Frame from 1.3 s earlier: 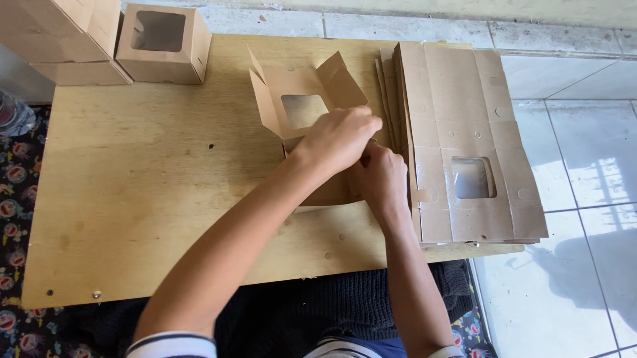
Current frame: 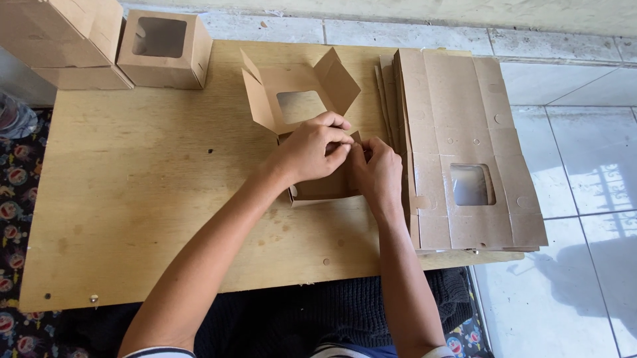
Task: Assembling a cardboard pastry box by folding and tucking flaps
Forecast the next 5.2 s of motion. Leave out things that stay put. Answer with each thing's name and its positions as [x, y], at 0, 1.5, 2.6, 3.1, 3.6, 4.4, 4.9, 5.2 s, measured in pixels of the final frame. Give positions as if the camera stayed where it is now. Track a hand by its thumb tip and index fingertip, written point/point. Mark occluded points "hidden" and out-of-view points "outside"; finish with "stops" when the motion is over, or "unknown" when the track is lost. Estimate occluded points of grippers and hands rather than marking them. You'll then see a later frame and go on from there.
brown cardboard pastry box with window: [311, 134] [318, 126] [315, 129] [317, 126] [315, 123] [317, 124] stops
left hand: [342, 148]/[351, 147] [334, 151]/[343, 130] [337, 145]/[347, 133] [341, 141]/[345, 132] [341, 142]/[342, 140] [343, 140]/[344, 140] [340, 139]/[344, 141] [349, 149]/[345, 147]
right hand: [355, 148]/[356, 155] [352, 140]/[351, 147] [344, 140]/[343, 153] [363, 136]/[352, 143] [372, 140]/[356, 134] [365, 139]/[352, 134] [363, 140]/[349, 136] [348, 143]/[349, 138]

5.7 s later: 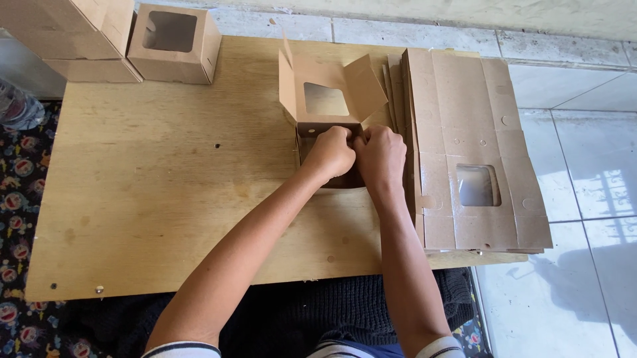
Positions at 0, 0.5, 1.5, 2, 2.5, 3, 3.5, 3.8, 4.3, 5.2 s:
brown cardboard pastry box with window: [329, 123] [328, 124] [325, 134] [329, 136] [334, 136] [335, 138] [335, 136] [334, 140] stops
left hand: [351, 146]/[354, 148] [346, 137]/[353, 133] [286, 92]/[263, 90] [276, 115]/[274, 81] [281, 125]/[278, 93] [283, 124]/[281, 94] [285, 125]/[284, 95] [286, 122]/[282, 88] [289, 123]/[288, 94] [295, 123]/[302, 106]
right hand: [362, 141]/[360, 148] [360, 142]/[362, 149] [367, 101]/[378, 111] [374, 86]/[399, 55] [388, 81]/[402, 66] [397, 88]/[399, 71] [391, 70]/[407, 71] [397, 93]/[408, 51] [392, 111]/[389, 74] [318, 111]/[330, 89]

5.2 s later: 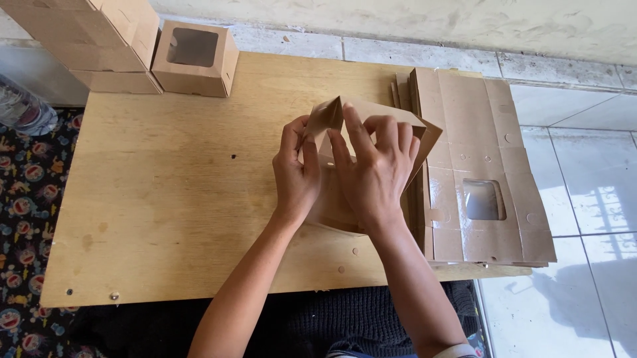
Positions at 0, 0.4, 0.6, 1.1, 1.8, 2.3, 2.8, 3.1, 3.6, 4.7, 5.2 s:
brown cardboard pastry box with window: [348, 159] [352, 157] [356, 155] [362, 146] [359, 138] [358, 140] [367, 147] [364, 147] [366, 157] [362, 156] [355, 156]
left hand: [309, 138]/[317, 121] [317, 134]/[318, 128] [320, 132]/[320, 126] [327, 139]/[332, 137] [330, 143]/[332, 142] [333, 148]/[332, 148] [328, 150]/[317, 139] [329, 144]/[328, 140] [320, 139]/[319, 138] [319, 149]/[320, 145] [333, 149]/[342, 111]
right hand: [333, 127]/[346, 107] [334, 139]/[352, 130] [333, 146]/[349, 148] [334, 146]/[340, 143] [342, 151]/[337, 147] [343, 151]/[339, 151] [341, 146]/[340, 152] [338, 145]/[338, 148] [337, 145]/[337, 173] [337, 166]/[353, 146] [376, 149]/[368, 159]

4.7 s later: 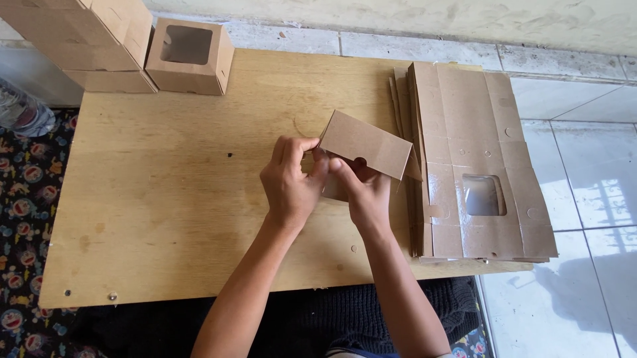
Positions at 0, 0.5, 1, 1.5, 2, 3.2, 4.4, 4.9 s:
brown cardboard pastry box with window: [360, 155] [353, 155] [344, 148] [343, 147] [339, 144] [338, 128] stops
left hand: [317, 149]/[317, 144] [331, 148]/[339, 109] [298, 130]/[330, 94] [318, 141]/[328, 95] [381, 169]/[367, 155] [363, 150]/[372, 140] [364, 150]/[377, 143] [360, 150]/[369, 150]
right hand: [335, 166]/[351, 145] [374, 147]/[366, 158] [396, 179]/[398, 183] [385, 148]/[389, 149] [384, 147]/[391, 150] [376, 150]/[376, 152] [379, 149]/[380, 153] [374, 154]/[376, 152]

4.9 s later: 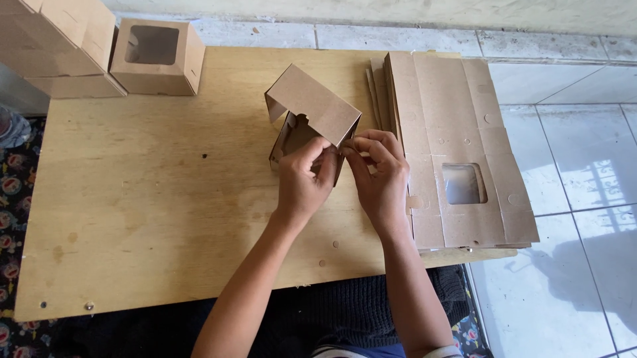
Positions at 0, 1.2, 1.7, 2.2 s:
brown cardboard pastry box with window: [311, 124] [315, 137] [315, 137] [312, 149]
left hand: [332, 145]/[340, 146] [349, 155]/[339, 161] [342, 154]/[339, 152] [351, 152]/[340, 154]
right hand: [347, 149]/[348, 147] [349, 162]/[356, 151] [350, 162]/[350, 152] [352, 148]/[352, 125]

